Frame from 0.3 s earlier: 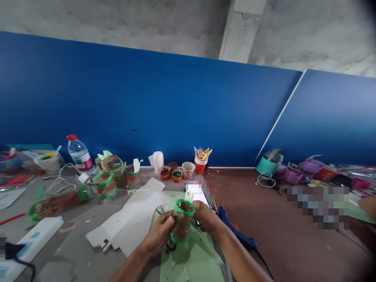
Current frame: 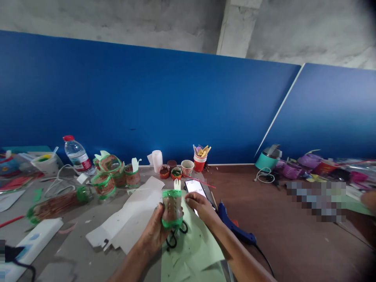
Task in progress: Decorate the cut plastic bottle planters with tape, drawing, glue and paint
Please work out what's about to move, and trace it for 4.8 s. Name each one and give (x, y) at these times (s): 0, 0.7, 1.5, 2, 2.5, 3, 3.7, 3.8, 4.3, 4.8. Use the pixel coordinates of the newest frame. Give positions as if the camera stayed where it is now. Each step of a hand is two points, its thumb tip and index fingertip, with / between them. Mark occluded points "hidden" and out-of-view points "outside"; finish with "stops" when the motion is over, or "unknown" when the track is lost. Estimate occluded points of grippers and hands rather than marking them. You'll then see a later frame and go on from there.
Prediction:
brown and green cut bottle planter: (172, 208) (161, 201) (163, 205) (167, 204) (176, 210) (177, 211) (178, 212) (178, 212) (172, 207) (166, 202)
left hand: (164, 203)/(175, 203) (153, 195)/(170, 196) (156, 196)/(171, 200) (158, 197)/(175, 198) (168, 203)/(178, 205) (169, 205)/(179, 206) (172, 206)/(182, 205) (172, 207)/(181, 206) (164, 199)/(175, 202) (157, 194)/(169, 196)
right hand: (185, 200)/(185, 201) (185, 204)/(181, 200) (181, 211)/(176, 209) (187, 202)/(184, 204) (189, 200)/(187, 204) (188, 202)/(186, 206) (190, 202)/(188, 204) (190, 201)/(189, 204) (193, 196)/(193, 198) (185, 220)/(181, 223)

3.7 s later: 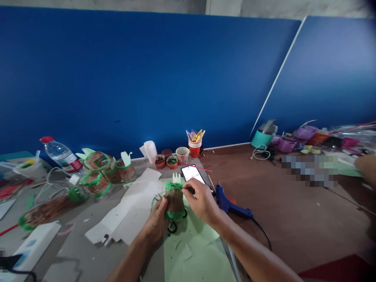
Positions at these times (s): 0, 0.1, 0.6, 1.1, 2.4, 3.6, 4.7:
brown and green cut bottle planter: (175, 201) (175, 201) (169, 196) (161, 192) (166, 195) (171, 199) (172, 198)
left hand: (167, 196)/(178, 193) (168, 196)/(177, 193) (160, 189)/(171, 191) (151, 186)/(164, 186) (157, 188)/(167, 188) (161, 193)/(176, 194) (167, 194)/(172, 192)
right hand: (185, 189)/(183, 192) (185, 189)/(184, 191) (187, 183)/(188, 185) (183, 206)/(179, 210) (189, 190)/(188, 191) (183, 188)/(180, 189) (182, 191)/(181, 194)

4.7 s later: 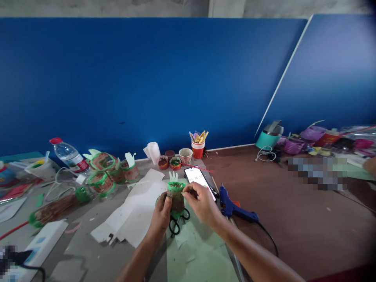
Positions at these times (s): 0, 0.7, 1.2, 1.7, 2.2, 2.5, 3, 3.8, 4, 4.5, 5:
brown and green cut bottle planter: (176, 199) (177, 200) (172, 197) (164, 193) (168, 196) (169, 197) (163, 195) (171, 196) (173, 197) (176, 200) (177, 201)
left hand: (170, 195)/(175, 193) (176, 197)/(175, 195) (167, 192)/(174, 192) (155, 187)/(169, 187) (157, 189)/(173, 190) (159, 189)/(172, 191) (154, 187)/(171, 185) (161, 192)/(171, 193) (165, 193)/(173, 198) (170, 194)/(174, 199) (174, 195)/(176, 197)
right hand: (185, 193)/(184, 195) (185, 192)/(186, 194) (190, 183)/(190, 186) (182, 199)/(177, 202) (181, 206)/(173, 205) (183, 207)/(176, 208) (181, 196)/(180, 199) (182, 193)/(181, 192) (183, 192)/(183, 192) (185, 193)/(180, 196) (185, 193)/(177, 195)

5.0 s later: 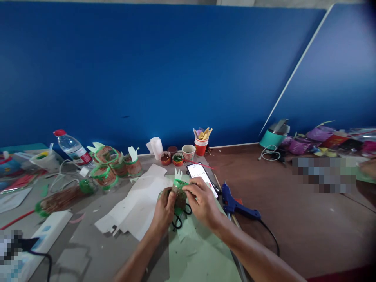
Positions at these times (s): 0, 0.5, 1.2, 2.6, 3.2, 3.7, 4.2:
brown and green cut bottle planter: (180, 197) (179, 196) (174, 192) stops
left hand: (177, 190)/(178, 192) (174, 189)/(176, 197) (166, 185)/(175, 188) (170, 188)/(176, 191) (165, 185)/(174, 187) (166, 185)/(174, 186) (168, 187)/(175, 190)
right hand: (188, 189)/(181, 190) (191, 188)/(186, 188) (190, 190)/(179, 183) (188, 196)/(172, 184) (186, 194)/(175, 180) (185, 196)/(179, 177) (180, 198)/(171, 183)

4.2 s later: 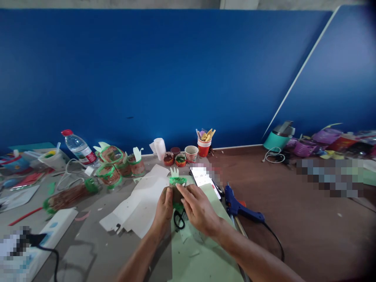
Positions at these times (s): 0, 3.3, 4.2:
brown and green cut bottle planter: (177, 193) (161, 184) (162, 186)
red paintbrush: hidden (222, 164) (209, 197)
left hand: (171, 187)/(179, 190) (152, 183)/(162, 180) (154, 182)/(163, 186)
right hand: (184, 198)/(174, 184) (215, 156)/(207, 157) (192, 191)/(184, 193)

